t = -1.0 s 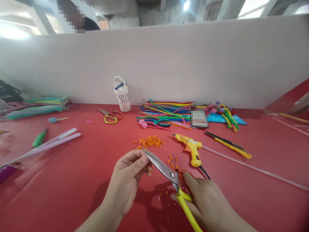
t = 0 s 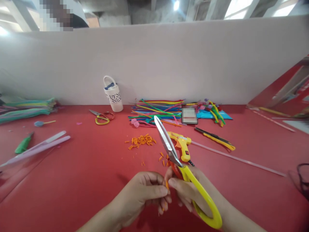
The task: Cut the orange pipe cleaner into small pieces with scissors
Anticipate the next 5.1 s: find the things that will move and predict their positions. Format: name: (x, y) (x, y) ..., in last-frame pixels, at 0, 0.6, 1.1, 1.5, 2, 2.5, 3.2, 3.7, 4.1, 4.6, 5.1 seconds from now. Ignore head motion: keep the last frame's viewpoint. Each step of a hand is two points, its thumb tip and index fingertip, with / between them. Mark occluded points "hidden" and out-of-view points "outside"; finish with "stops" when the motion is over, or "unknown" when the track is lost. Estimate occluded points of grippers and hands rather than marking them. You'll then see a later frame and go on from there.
large yellow and red handled scissors: (180, 166) (177, 169) (164, 175) (163, 177) (163, 177) (175, 166) (180, 146) (177, 148) (176, 152) (172, 167) (170, 173)
short orange pipe cleaner piece: (167, 185) (166, 183) (132, 151) (129, 149) (128, 150) (164, 181) hidden hidden hidden hidden hidden
short orange pipe cleaner piece: hidden hidden hidden hidden hidden hidden hidden (137, 143) (138, 144) (167, 183) (160, 176)
left hand: (168, 191)/(169, 192) (167, 186)/(166, 188) (136, 156)/(135, 160) (134, 155)/(135, 159) (134, 155)/(134, 158) (166, 184)/(163, 186) (144, 164)/(144, 166) (135, 149)/(137, 150) (140, 147)/(140, 150) (165, 179)/(167, 187) (161, 180)/(158, 179)
right hand: (169, 179)/(168, 182) (168, 177)/(175, 184) (167, 184)/(173, 181) (169, 184)/(171, 179) (170, 183)/(173, 182) (166, 178)/(170, 181) (181, 157)/(185, 160) (179, 159)/(183, 161) (180, 163)/(184, 163) (168, 178)/(173, 182) (165, 183)/(176, 184)

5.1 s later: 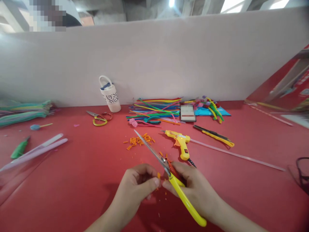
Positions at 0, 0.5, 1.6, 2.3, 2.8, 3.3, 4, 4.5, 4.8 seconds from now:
large yellow and red handled scissors: (169, 173) (165, 177) (163, 178) (171, 173) (178, 167) (169, 172) (164, 176) stops
short orange pipe cleaner piece: (159, 176) (132, 154) (128, 153) (142, 158) (167, 185) (147, 163) (130, 151) stops
left hand: (160, 180)/(157, 179) (136, 159)/(133, 161) (133, 158)/(132, 158) (143, 162)/(142, 165) (167, 185)/(166, 190) (150, 167)/(147, 169) (133, 157)/(133, 159) stops
right hand: (164, 183)/(175, 184) (163, 189)/(174, 184) (164, 185)/(172, 183) (166, 180)/(175, 187) (166, 179)/(169, 183) (164, 184)/(181, 184) (166, 184)/(173, 181) stops

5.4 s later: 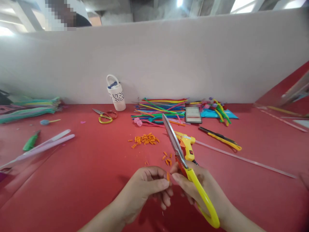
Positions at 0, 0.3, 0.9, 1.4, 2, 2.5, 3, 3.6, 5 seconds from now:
large yellow and red handled scissors: (185, 166) (183, 170) (175, 172) (168, 175) (170, 176) (170, 176) (177, 173) (183, 170) (169, 175)
short orange pipe cleaner piece: (168, 177) (172, 184) (149, 157) (138, 148) (137, 149) (136, 150) (153, 163) (174, 188) (139, 150)
left hand: (170, 182)/(169, 186) (175, 189)/(175, 192) (151, 161)/(150, 164) (140, 153)/(141, 155) (140, 154)/(141, 155) (140, 153)/(141, 153) (155, 165)/(153, 166) (169, 191)/(169, 189) (142, 154)/(142, 157)
right hand: (172, 173)/(173, 176) (172, 179)/(175, 183) (168, 183)/(182, 182) (166, 186)/(177, 182) (167, 187)/(178, 184) (168, 187)/(178, 184) (169, 180)/(180, 186) (173, 184)/(180, 187) (170, 185)/(178, 183)

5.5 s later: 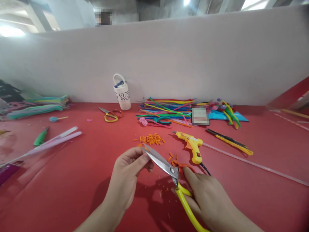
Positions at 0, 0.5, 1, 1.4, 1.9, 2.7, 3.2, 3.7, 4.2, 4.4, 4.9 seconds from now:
large yellow and red handled scissors: (176, 178) (176, 178) (176, 178) (186, 173) (192, 172) (192, 163) (187, 149) (187, 152) (184, 163) (185, 167) (184, 173)
short orange pipe cleaner piece: (144, 150) (144, 150) (143, 149) (159, 160) (180, 193) (180, 179) (179, 159) stops
short orange pipe cleaner piece: hidden hidden hidden hidden hidden hidden hidden (139, 145) (163, 167) (175, 182) (177, 185)
left hand: (149, 155)/(150, 158) (149, 154)/(150, 156) (149, 154)/(150, 156) (162, 165)/(161, 167) (182, 196)/(184, 196) (179, 186)/(175, 190) (145, 151)/(145, 151) (139, 148)/(142, 149) (163, 166)/(163, 170) (176, 180)/(176, 187) (179, 188)/(174, 188)
right hand: (177, 187)/(184, 186) (177, 188)/(184, 186) (181, 185)/(186, 185) (181, 180)/(189, 185) (178, 184)/(185, 190) (184, 172)/(189, 179) (191, 160)/(197, 162) (189, 161)/(194, 165) (180, 172)/(183, 176) (177, 181)/(180, 183) (180, 184)/(186, 187)

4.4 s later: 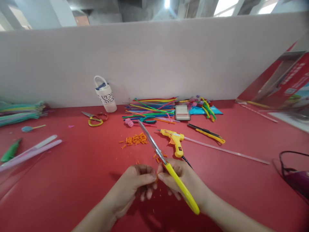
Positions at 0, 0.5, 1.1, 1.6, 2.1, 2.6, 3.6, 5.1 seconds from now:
large yellow and red handled scissors: (165, 162) (164, 168) (162, 171) (158, 175) (158, 175) (157, 176) (173, 165) (157, 175)
short orange pipe cleaner piece: (156, 178) (158, 180) (136, 157) (125, 150) (126, 151) (125, 152) (160, 182) (125, 151)
left hand: (157, 176)/(157, 182) (160, 183)/(156, 184) (137, 162)/(135, 161) (129, 156)/(128, 156) (130, 156)/(129, 156) (129, 156)/(128, 156) (160, 186)/(162, 188) (128, 155)/(128, 155)
right hand: (158, 176)/(161, 178) (160, 179)/(165, 181) (158, 182)/(170, 179) (155, 186)/(166, 181) (154, 187)/(166, 183) (152, 189)/(166, 186) (159, 176)/(161, 179) (153, 186)/(166, 185)

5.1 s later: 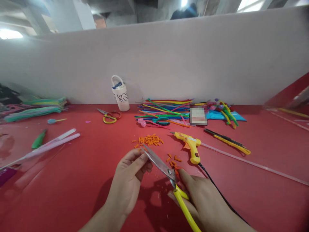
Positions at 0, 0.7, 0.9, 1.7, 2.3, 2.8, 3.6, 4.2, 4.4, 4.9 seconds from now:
large yellow and red handled scissors: (173, 180) (172, 182) (172, 182) (172, 180) (198, 165) (188, 173) (173, 178) (173, 178) (174, 178) (177, 176)
short orange pipe cleaner piece: (143, 151) (140, 151) (140, 151) (140, 150) (178, 184) (173, 180) (141, 151) (140, 151) (139, 151) (144, 152)
left hand: (146, 156)/(146, 155) (145, 155)/(145, 154) (145, 156)/(145, 154) (143, 155)/(144, 154) (179, 186)/(179, 193) (175, 184)/(171, 181) (146, 156)/(145, 155) (146, 155)/(146, 156) (146, 156)/(146, 156) (148, 156)/(147, 157)
right hand: (168, 191)/(182, 192) (167, 195)/(180, 194) (167, 195)/(180, 194) (170, 190)/(185, 192) (179, 177)/(179, 179) (179, 180)/(193, 187) (172, 190)/(184, 188) (174, 187)/(184, 186) (173, 189)/(184, 188) (175, 183)/(188, 189)

